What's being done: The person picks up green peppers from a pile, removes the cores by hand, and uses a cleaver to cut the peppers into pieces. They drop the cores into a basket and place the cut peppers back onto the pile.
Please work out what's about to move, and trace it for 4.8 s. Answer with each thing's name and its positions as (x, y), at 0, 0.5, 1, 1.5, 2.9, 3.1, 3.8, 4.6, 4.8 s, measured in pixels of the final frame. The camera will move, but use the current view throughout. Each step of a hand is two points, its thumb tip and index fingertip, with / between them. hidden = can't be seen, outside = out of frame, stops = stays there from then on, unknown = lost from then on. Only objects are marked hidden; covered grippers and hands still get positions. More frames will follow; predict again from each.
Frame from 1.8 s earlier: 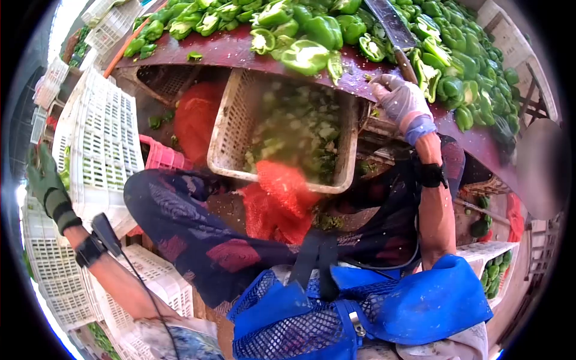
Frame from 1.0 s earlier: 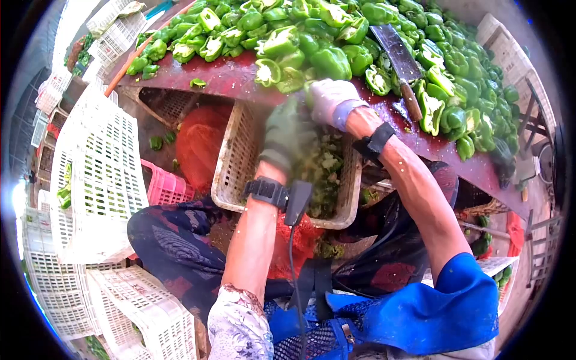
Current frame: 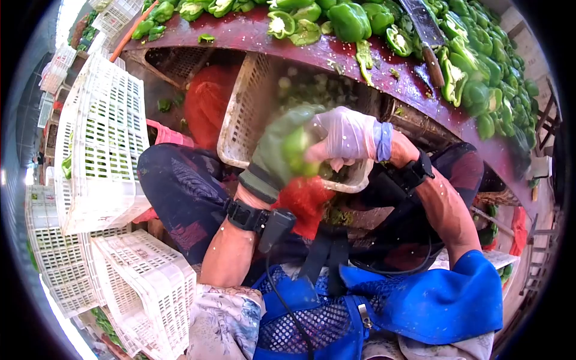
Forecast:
green pepper half: (300, 150) (303, 156) (306, 164) (291, 138) (41, 146) hidden hidden hidden hidden
large green pepper half: (349, 22) (349, 22) (349, 22) (349, 22) (349, 22) (331, 18) (278, 92) (289, 128) (292, 126)
left hand: (302, 117)/(318, 111) (311, 138)/(321, 122) (311, 130)/(323, 125) (270, 109)/(294, 95) (47, 134)/(33, 120) (114, 83)/(103, 65) (228, 59)/(272, 46) (277, 106)/(281, 95) (279, 100)/(280, 86)
right hand: (310, 157)/(317, 150) (309, 160)/(314, 155) (314, 171)/(318, 163) (339, 112)/(333, 87) (352, 31)/(366, 11) (329, 29)/outside (319, 121)/(321, 96) (292, 130)/(284, 107) (301, 98)/(295, 95)

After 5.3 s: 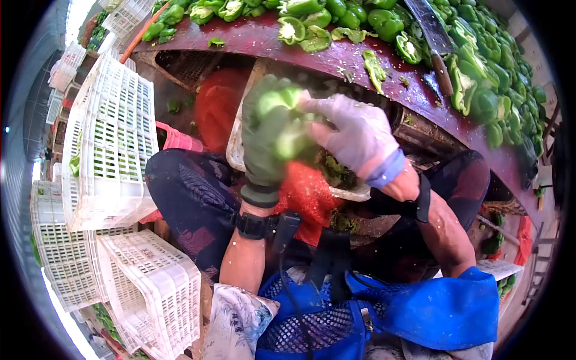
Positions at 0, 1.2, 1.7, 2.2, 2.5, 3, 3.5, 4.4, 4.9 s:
large green pepper half: (286, 119) (306, 118) (328, 101) (339, 105) (325, 117) (354, 126) (349, 84) hidden hidden
round pepper top with stem: (291, 31) (291, 31) (291, 31) (291, 31) (291, 31) (291, 31) (291, 31) (291, 31) (325, 60)
left hand: (278, 111)/(277, 81) (279, 117)/(274, 77) (322, 127)/(320, 98) (298, 116)/(282, 86) (319, 116)/(304, 93) (289, 132)/(295, 117) (257, 119)/(282, 102) (119, 85)/(109, 76) (275, 10)/(263, 6)
right hand: (312, 125)/(308, 109) (339, 96)/(298, 92) (353, 83)/(326, 71) (370, 95)/(341, 63) (338, 116)/(326, 76) (387, 109)/(368, 72) (344, 117)/(349, 69) (330, 50)/(333, 43) (324, 72)/(326, 69)

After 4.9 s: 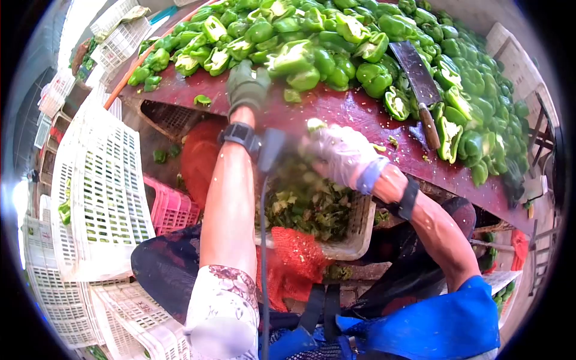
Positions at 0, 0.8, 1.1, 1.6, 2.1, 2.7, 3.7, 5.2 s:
small green pepper half: (252, 68) (324, 166) (307, 209) (310, 212) (310, 221) (310, 267) (301, 254) hidden
left hand: (263, 69)/(250, 62) (309, 173)/(308, 139) (293, 191)/(310, 179) (315, 205)/(319, 180) (323, 219)/(325, 192) (321, 253)/(320, 240) (284, 237)/(302, 228) (44, 197)/(34, 185)
right hand: (315, 143)/(316, 138) (333, 158)/(317, 136) (316, 200)/(306, 181) (308, 223)/(319, 207) (311, 230)/(321, 218) (317, 273)/(304, 260) (331, 221)/(329, 205) (419, 148)/(425, 135)

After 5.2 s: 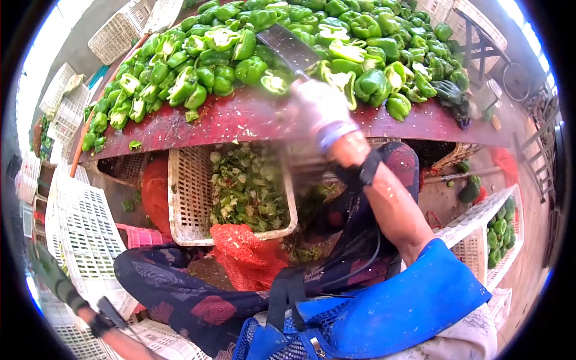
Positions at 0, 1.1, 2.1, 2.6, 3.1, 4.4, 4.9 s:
cleaver with wooden handle: (293, 54) (339, 35) stops
open green pepper half: (275, 83) (264, 89) (198, 187) (209, 197) (200, 201) (226, 210) (209, 203)
left hand: (43, 247)/(35, 241) (239, 129)/(240, 118) (192, 189)/(177, 165) (207, 198)/(190, 176) (205, 202)/(190, 177) (222, 211)/(222, 195) (207, 206)/(202, 189)
right hand: (294, 111)/(297, 97) (263, 105)/(262, 87) (229, 160)/(228, 147) (212, 188)/(212, 196) (222, 199)/(222, 188) (231, 207)/(227, 192) (226, 142)/(219, 133)

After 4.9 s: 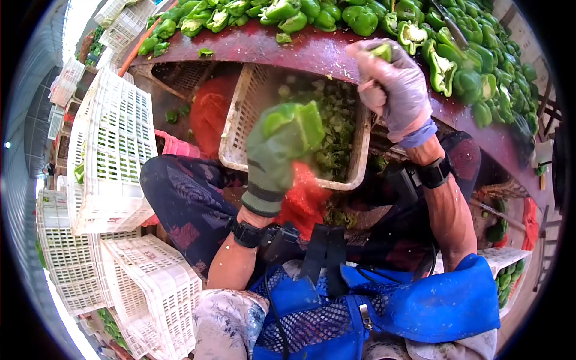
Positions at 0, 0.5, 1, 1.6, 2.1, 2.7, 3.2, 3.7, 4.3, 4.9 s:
open green pepper half: (295, 124) (308, 126) (303, 132) (271, 79) (70, 140) hidden hidden hidden hidden hidden
hollow green pepper half: (467, 85) (467, 85) (467, 85) (467, 85) (454, 79) (419, 67) (304, 121) (281, 108) (313, 89) (312, 112)
dark green pepper piece: hidden hidden hidden hidden hidden hidden (360, 60) (369, 51) stops
left hand: (298, 125)/(295, 106) (297, 122)/(306, 107) (302, 131)/(310, 117) (304, 104)/(300, 67) (78, 116)/(70, 108) (374, 104)/(380, 76) (284, 92)/(306, 90) (274, 101)/(269, 75) (171, 143)/(202, 106) (217, 279)/(197, 266)
right hand: (357, 63)/(347, 52) (324, 91)/(320, 88) (325, 126)/(328, 125) (334, 104)/(335, 107) (461, 74)/(470, 58) (412, 91)/(428, 39) (343, 71)/(352, 36) (294, 116)/(301, 113) (312, 106)/(310, 87) (313, 128)/(316, 113)

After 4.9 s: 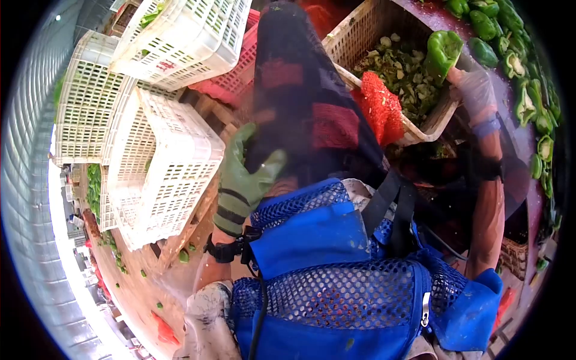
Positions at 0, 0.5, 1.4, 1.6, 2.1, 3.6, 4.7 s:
hollow green pepper half: (443, 54) (434, 62) (428, 66) (415, 74) (441, 54) (425, 41) (431, 10)
left hand: (272, 152)/(254, 129) (248, 173)/(238, 151) (242, 163)/(241, 156) (262, 83)/(268, 61) (441, 65)/(458, 53) (415, 17)/(427, 21) (452, 34)/(446, 10)
right hand: (444, 63)/(444, 58) (437, 71)/(434, 62) (430, 77)/(426, 62) (422, 93)/(424, 71) (440, 74)/(439, 77) (435, 52)/(438, 51) (444, 66)/(442, 68)

